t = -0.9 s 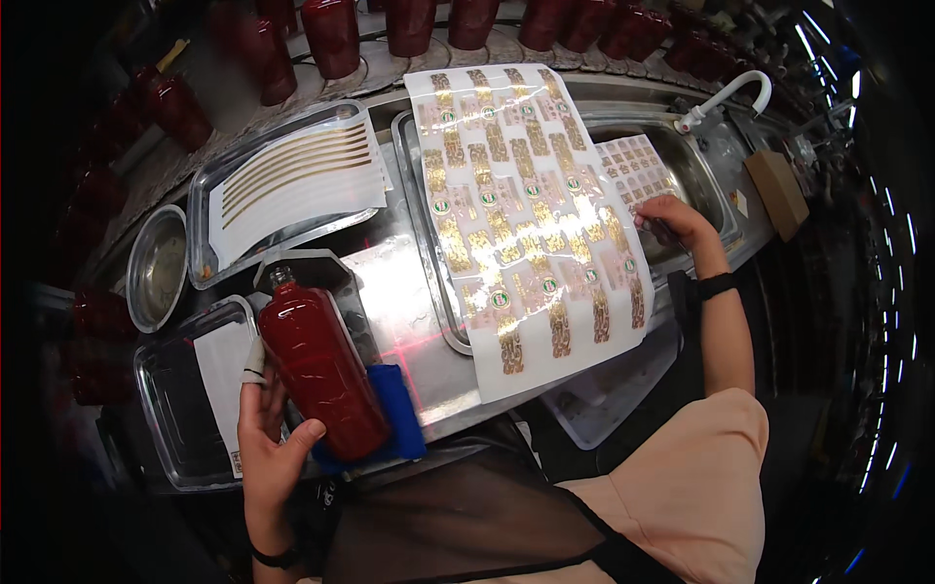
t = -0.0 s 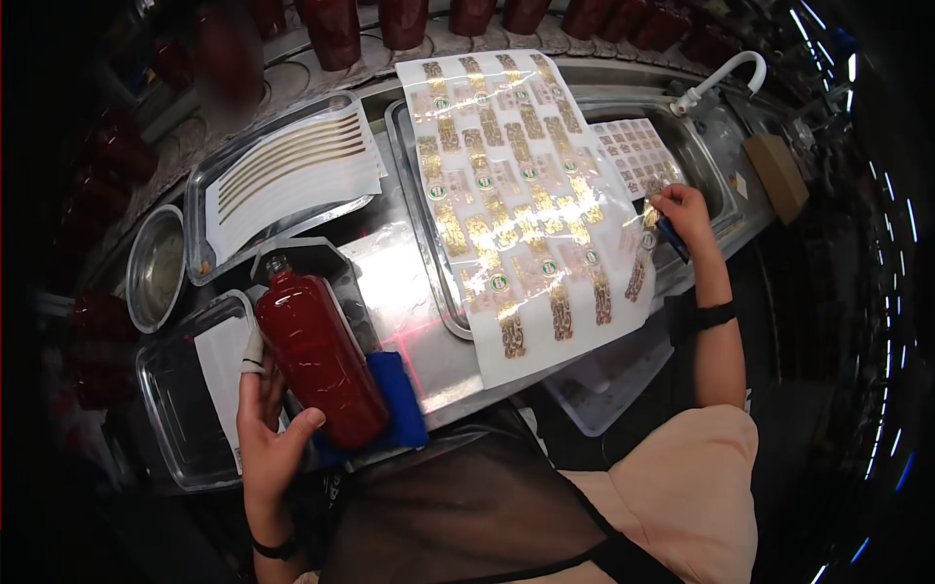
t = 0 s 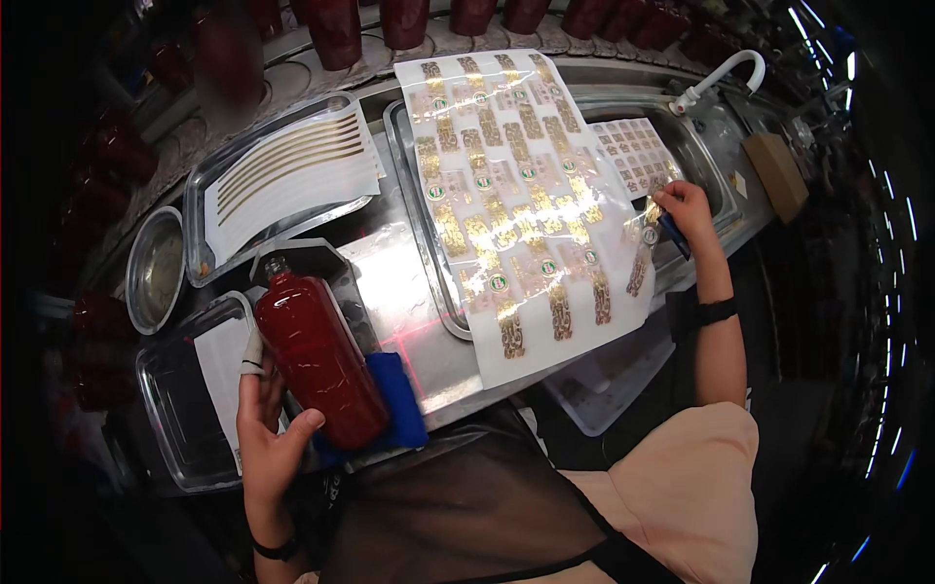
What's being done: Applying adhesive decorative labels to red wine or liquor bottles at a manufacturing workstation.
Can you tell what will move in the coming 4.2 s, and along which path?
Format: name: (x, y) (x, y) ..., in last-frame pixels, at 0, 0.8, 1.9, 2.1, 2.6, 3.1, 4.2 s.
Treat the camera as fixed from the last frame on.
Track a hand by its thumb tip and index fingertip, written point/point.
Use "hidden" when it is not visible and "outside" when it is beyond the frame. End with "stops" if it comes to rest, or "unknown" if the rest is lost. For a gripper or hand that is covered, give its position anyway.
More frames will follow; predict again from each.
gold patterned label strip with green round logo: (649, 238) (667, 205) (338, 374) (339, 391) (414, 421) (377, 434) (360, 378)
small dark blue squeegee card: (673, 235) (697, 212) (453, 413) (494, 409) (547, 432) hidden (475, 385)
left hand: (321, 415)/(264, 342) (321, 410)/(266, 338) (244, 392)/(176, 308) (226, 439)/(170, 370) (334, 450)/(322, 389) (289, 464)/(228, 398) (272, 411)/(236, 369)
right hand: (655, 194)/(659, 198) (680, 183)/(684, 185) (385, 390)/(379, 371) (424, 385)/(431, 380) (482, 416)/(492, 405) (442, 441)/(454, 428) (408, 357)/(426, 357)

